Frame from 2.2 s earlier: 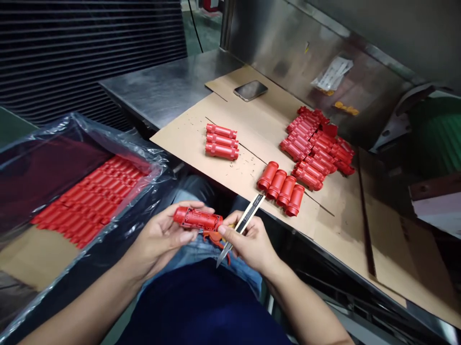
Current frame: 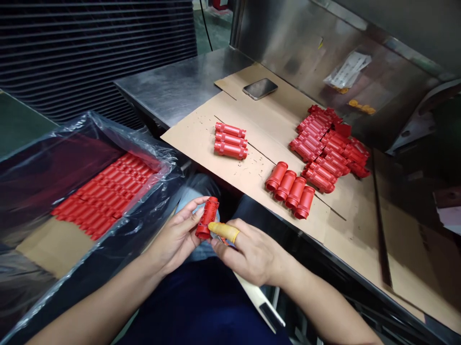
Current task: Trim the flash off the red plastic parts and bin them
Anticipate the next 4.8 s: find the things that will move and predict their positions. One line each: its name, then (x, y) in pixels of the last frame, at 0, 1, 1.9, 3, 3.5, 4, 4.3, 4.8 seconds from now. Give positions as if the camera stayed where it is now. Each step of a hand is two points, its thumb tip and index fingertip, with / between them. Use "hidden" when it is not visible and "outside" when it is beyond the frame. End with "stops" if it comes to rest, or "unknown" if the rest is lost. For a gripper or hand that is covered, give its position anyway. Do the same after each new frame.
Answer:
cream utility knife: (254, 292) (267, 259) (256, 259) hidden hidden (225, 235) (283, 260) (297, 258)
red plastic tube part: (207, 218) (209, 217) (209, 224) (112, 253) (107, 240) hidden hidden hidden
red plastic tube part: (230, 150) (230, 150) (230, 150) (230, 150) (230, 150) (230, 150) (229, 151) (214, 224)
left hand: (206, 209)/(210, 199) (205, 215)/(205, 195) (204, 220)/(207, 201) (108, 244)/(117, 244) (94, 228)/(106, 223) (175, 165)/(179, 153) (239, 150)/(243, 155) (222, 207)/(231, 199)
right hand: (217, 249)/(209, 252) (236, 235)/(231, 224) (225, 235)/(218, 223) unknown

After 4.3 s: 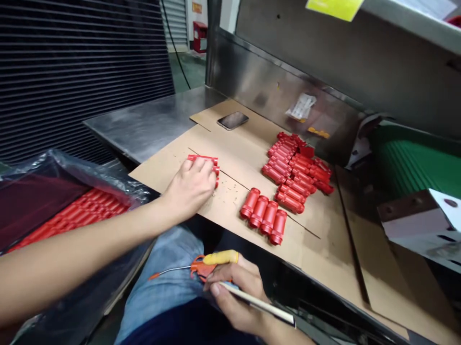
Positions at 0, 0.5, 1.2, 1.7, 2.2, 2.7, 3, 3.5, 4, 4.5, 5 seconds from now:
cream utility knife: (254, 302) (268, 295) (250, 314) (231, 330) (227, 335) (227, 337) (274, 295) (244, 287) (233, 335) (233, 332) (234, 327)
red plastic tube part: (204, 181) (188, 264) (187, 257) (187, 256) (186, 257) (186, 258) (183, 268) (176, 250) (179, 255) stops
left hand: (211, 182)/(216, 185) (193, 246)/(205, 233) (184, 246)/(196, 230) (184, 244)/(194, 228) (182, 246)/(190, 231) (182, 247)/(190, 232) (183, 252)/(193, 237) (174, 251)/(182, 231) (175, 247)/(189, 234) stops
right hand: (213, 288)/(208, 284) (231, 272)/(228, 265) (211, 290)/(206, 281) (191, 312)/(183, 302) (187, 309)/(179, 303) (189, 308)/(179, 304) (220, 270)/(214, 269) (199, 281)/(199, 280) (191, 312)/(181, 297) stops

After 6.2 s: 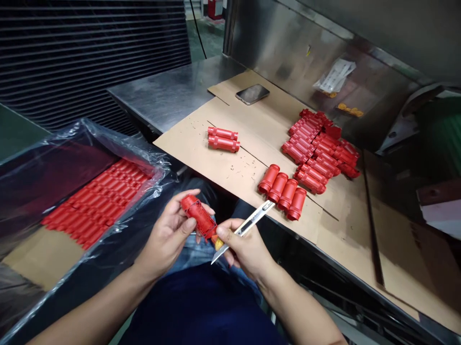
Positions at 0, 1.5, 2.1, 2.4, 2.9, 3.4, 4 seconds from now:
cream utility knife: (243, 230) (274, 225) (264, 276) (260, 275) (262, 279) (263, 280) (263, 271)
red plastic tube part: (200, 218) (187, 127) stops
red plastic tube part: (224, 145) (214, 232) (204, 214) (204, 216) (205, 218) stops
left hand: (196, 218)/(198, 194) (209, 213)/(225, 216) (203, 209)/(206, 197) (205, 211)/(209, 197) (204, 213)/(211, 197) (203, 213)/(212, 196) (204, 213)/(215, 199)
right hand: (217, 226)/(217, 236) (235, 225)/(236, 231) (229, 250)/(223, 236) (223, 254)/(219, 241) (224, 258)/(216, 247) (223, 260)/(216, 249) (224, 255)/(219, 250)

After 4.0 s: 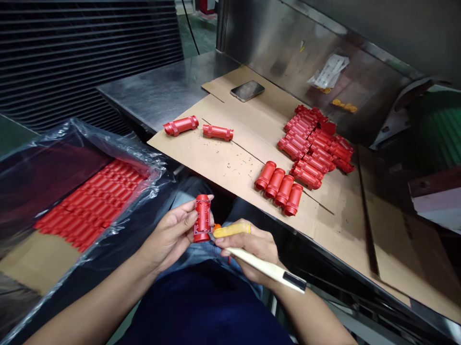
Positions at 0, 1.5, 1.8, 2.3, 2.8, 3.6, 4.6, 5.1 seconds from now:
cream utility knife: (261, 265) (272, 254) (250, 231) (250, 225) (258, 222) hidden (282, 270) (288, 251)
red plastic tube part: (202, 218) (203, 214) (203, 214) (202, 212) (205, 219) (205, 215) (202, 197) (195, 126)
left hand: (201, 211)/(212, 197) (202, 210)/(203, 185) (204, 214)/(198, 192) (205, 214)/(197, 195) (190, 209)/(196, 210) (202, 211)/(206, 194) (203, 194)/(200, 169) (205, 132)/(201, 104)
right hand: (222, 252)/(217, 247) (228, 236)/(225, 240) (214, 226)/(217, 236) (216, 219)/(221, 233) (222, 216)/(226, 228) unknown

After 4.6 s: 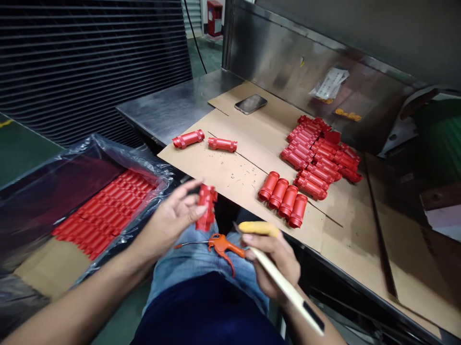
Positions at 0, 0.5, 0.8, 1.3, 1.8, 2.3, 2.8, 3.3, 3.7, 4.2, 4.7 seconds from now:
cream utility knife: (285, 286) (291, 264) (307, 269) (263, 237) (259, 289) (260, 291) (262, 288) (270, 297) (266, 289) (262, 308) (279, 270)
red plastic tube part: (206, 207) (199, 141) (194, 144) stops
red plastic tube part: (223, 145) (223, 145) (236, 142) (213, 233) (205, 226) (205, 226) (206, 229) (207, 228) (207, 229) (209, 231) (206, 226)
left hand: (207, 205)/(205, 179) (210, 144)/(207, 119) (236, 156)/(240, 145) (201, 222)/(222, 221) (205, 221)/(213, 207) (206, 221)/(214, 205) (206, 222)/(217, 209) (206, 220)/(216, 209) (205, 221)/(217, 208) (209, 223)/(219, 214) (206, 220)/(214, 207)
right hand: (246, 251)/(241, 240) (258, 238)/(256, 229) (261, 240)/(257, 243) (230, 236)/(233, 240) (228, 262)/(222, 247) (223, 269)/(219, 254) (226, 265)/(220, 258) (223, 271)/(216, 265) (227, 270)/(220, 260) (222, 268)/(217, 267) (242, 248)/(238, 241)

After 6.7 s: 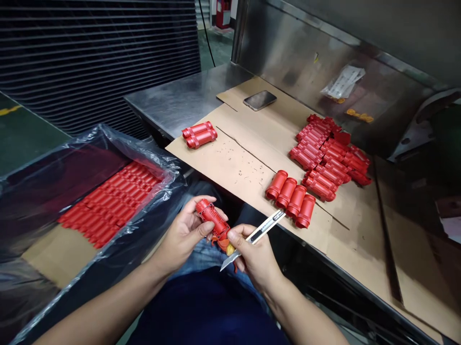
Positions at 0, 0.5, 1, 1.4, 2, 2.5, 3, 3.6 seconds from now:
cream utility knife: (254, 238) (273, 254) (311, 270) (289, 270) (283, 276) (280, 277) (282, 277) (283, 279)
red plastic tube part: (213, 220) (202, 249) (225, 182) (224, 203) (227, 208) (225, 211) (224, 210) (225, 214)
left hand: (214, 220)/(215, 201) (213, 239)/(221, 233) (226, 174)/(227, 163) (225, 197)/(227, 186) (226, 204)/(230, 189) (225, 206)/(230, 192) (225, 205)/(228, 189) (225, 206)/(231, 192)
right hand: (227, 228)/(228, 242) (230, 239)/(227, 238) (261, 233)/(260, 231) (249, 242)/(250, 229) (242, 250)/(240, 240) (238, 250)/(237, 243) (241, 253)/(232, 246) (243, 260)/(233, 244)

